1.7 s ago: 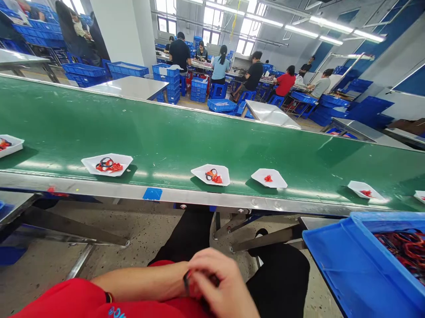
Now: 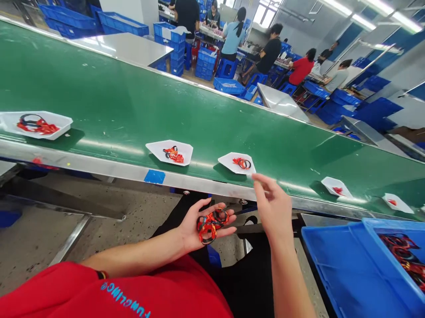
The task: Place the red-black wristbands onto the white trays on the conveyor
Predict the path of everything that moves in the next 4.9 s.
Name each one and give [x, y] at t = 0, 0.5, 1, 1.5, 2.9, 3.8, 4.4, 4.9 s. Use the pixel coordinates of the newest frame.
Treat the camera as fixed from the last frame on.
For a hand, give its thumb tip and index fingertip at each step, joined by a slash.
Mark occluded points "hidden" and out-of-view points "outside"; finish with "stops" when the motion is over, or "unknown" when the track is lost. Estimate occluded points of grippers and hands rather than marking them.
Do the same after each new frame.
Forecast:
bunch of red-black wristbands: [212, 224] [211, 227] [215, 223] [216, 226] [217, 223] [223, 240] [222, 234] [221, 233]
red-black wristband: hidden hidden [229, 233] [267, 242] [280, 173] stops
left hand: [212, 200]/[223, 205] [211, 202]/[221, 206] [215, 206]/[223, 209] [217, 210]/[224, 212] [216, 204]/[229, 207] [232, 226]/[236, 231] [229, 223]/[233, 225] [228, 221]/[232, 224]
right hand: [254, 184]/[250, 177] [219, 235]/[218, 225] [238, 233]/[238, 226] [258, 239]/[259, 228] [253, 206]/[251, 200] [245, 244]/[242, 236] [242, 233]/[242, 225] [240, 235]/[240, 227]

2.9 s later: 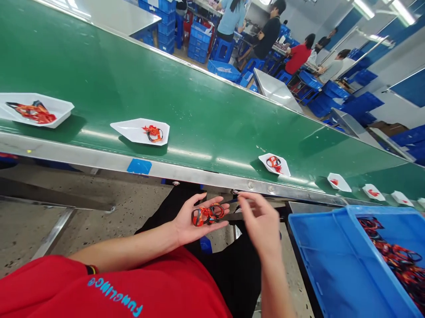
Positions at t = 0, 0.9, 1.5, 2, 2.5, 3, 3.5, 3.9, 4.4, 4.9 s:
bunch of red-black wristbands: [209, 214] [214, 231] [213, 225] [212, 224] [208, 231] [208, 234] [207, 236] [207, 233] [207, 219] [208, 217]
red-black wristband: hidden hidden hidden hidden [234, 226] [233, 228] [228, 229] [228, 227] [267, 188] [256, 161]
left hand: [208, 196]/[221, 198] [223, 217]/[228, 222] [220, 214]/[225, 215] [219, 212]/[224, 215] [222, 212]/[232, 219] [225, 216]/[233, 224] [225, 218]/[227, 224] [225, 218]/[228, 222] [213, 204]/[220, 207] [210, 195]/[224, 198]
right hand: [245, 197]/[243, 191] [235, 233]/[233, 227] [233, 223]/[233, 215] [231, 225]/[232, 217] [234, 224]/[235, 217] [233, 222]/[234, 216] [230, 223]/[231, 217] [228, 222]/[228, 216] [269, 188]/[270, 181] [228, 215]/[227, 206]

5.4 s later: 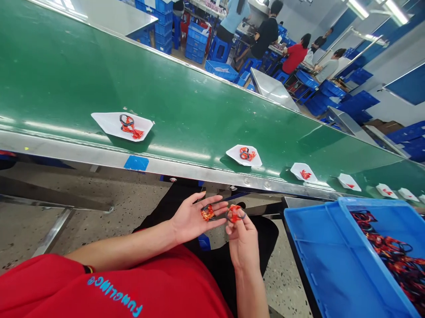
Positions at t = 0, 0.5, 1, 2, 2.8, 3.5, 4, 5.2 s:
red-black wristband: [236, 214] [251, 216] [270, 188] [171, 125] stops
red-black wristband: [207, 212] [204, 214] [205, 213] [229, 217] [230, 217] [228, 223] [229, 226] hidden
left hand: [206, 194]/[220, 197] [207, 195]/[218, 198] [207, 194]/[218, 198] [207, 193]/[223, 199] [217, 206]/[225, 209] [226, 217]/[226, 221] [224, 220]/[227, 224] unknown
right hand: [235, 213]/[233, 208] [242, 219]/[239, 208] [265, 189]/[266, 187] [237, 219]/[228, 212] [237, 216]/[227, 212] [236, 217]/[226, 218] [237, 218]/[227, 221] unknown

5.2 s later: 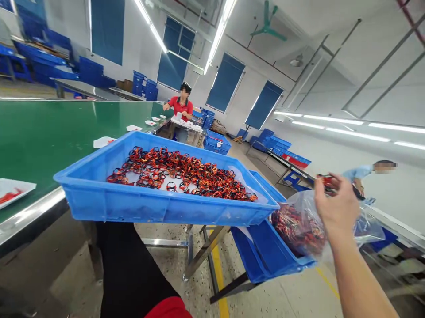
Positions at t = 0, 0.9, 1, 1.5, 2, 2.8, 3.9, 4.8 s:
small bunch of red-black wristbands: hidden hidden hidden [160, 174] outside outside hidden hidden

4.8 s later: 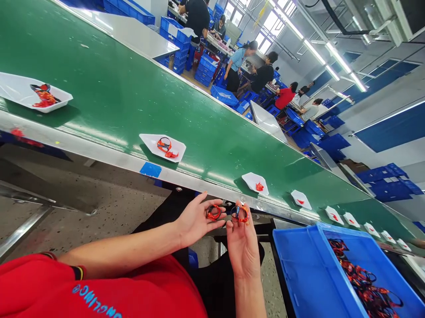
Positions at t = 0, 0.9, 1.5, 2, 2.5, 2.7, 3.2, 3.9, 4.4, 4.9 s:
red-black wristband: [240, 213] [237, 162] stops
red-black wristband: [213, 212] [231, 214] [256, 215] [293, 181] stops
bunch of red-black wristbands: hidden hidden hidden hidden hidden hidden hidden [355, 283] [215, 234] [217, 246]
left hand: [208, 193]/[221, 201] [213, 196]/[229, 203] [216, 201]/[229, 211] [217, 203]/[227, 213] [238, 247]/[239, 255] [238, 253]/[240, 262] [229, 239]/[228, 246] [265, 228]/[287, 258] [219, 212]/[225, 226] [221, 231]/[227, 240]
right hand: [246, 220]/[246, 205] [231, 220]/[231, 209] [261, 215]/[250, 208] [284, 194]/[288, 192] outside outside/[389, 300] [327, 288]/[326, 280] [330, 274]/[326, 263] [210, 242]/[215, 225] [213, 245]/[220, 232]

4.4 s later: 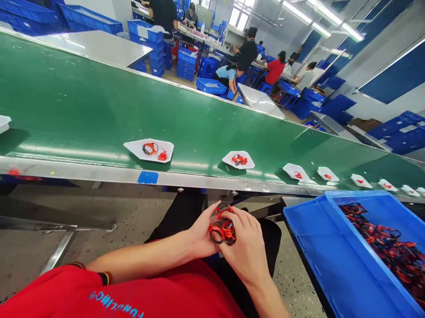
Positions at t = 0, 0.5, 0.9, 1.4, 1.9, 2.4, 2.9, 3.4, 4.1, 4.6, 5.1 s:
bunch of red-black wristbands: [222, 225] [227, 235] [228, 239] [229, 234] [226, 224] [231, 229] [230, 228] [229, 228] [224, 221] [223, 221] [226, 235]
red-black wristband: hidden hidden [270, 222] [265, 218] [268, 168] stops
red-black wristband: hidden hidden hidden hidden hidden hidden [252, 215] [259, 200] [268, 164] stops
left hand: [223, 203]/[231, 216] [229, 221]/[236, 228] [230, 220]/[240, 224] [228, 214]/[239, 218] [221, 204]/[234, 203] [229, 210]/[241, 210] [229, 211]/[240, 211] [228, 210]/[240, 211] [224, 205]/[235, 205] [224, 207]/[232, 208] [239, 221]/[237, 225]
right hand: [220, 233]/[221, 217] [223, 236]/[228, 222] [282, 227]/[267, 216] [275, 225]/[264, 211] [266, 174]/[277, 162] [248, 219]/[244, 215] [255, 219]/[252, 214] [266, 205]/[264, 201] [239, 220]/[238, 208] [243, 231]/[245, 214] [242, 230]/[245, 209]

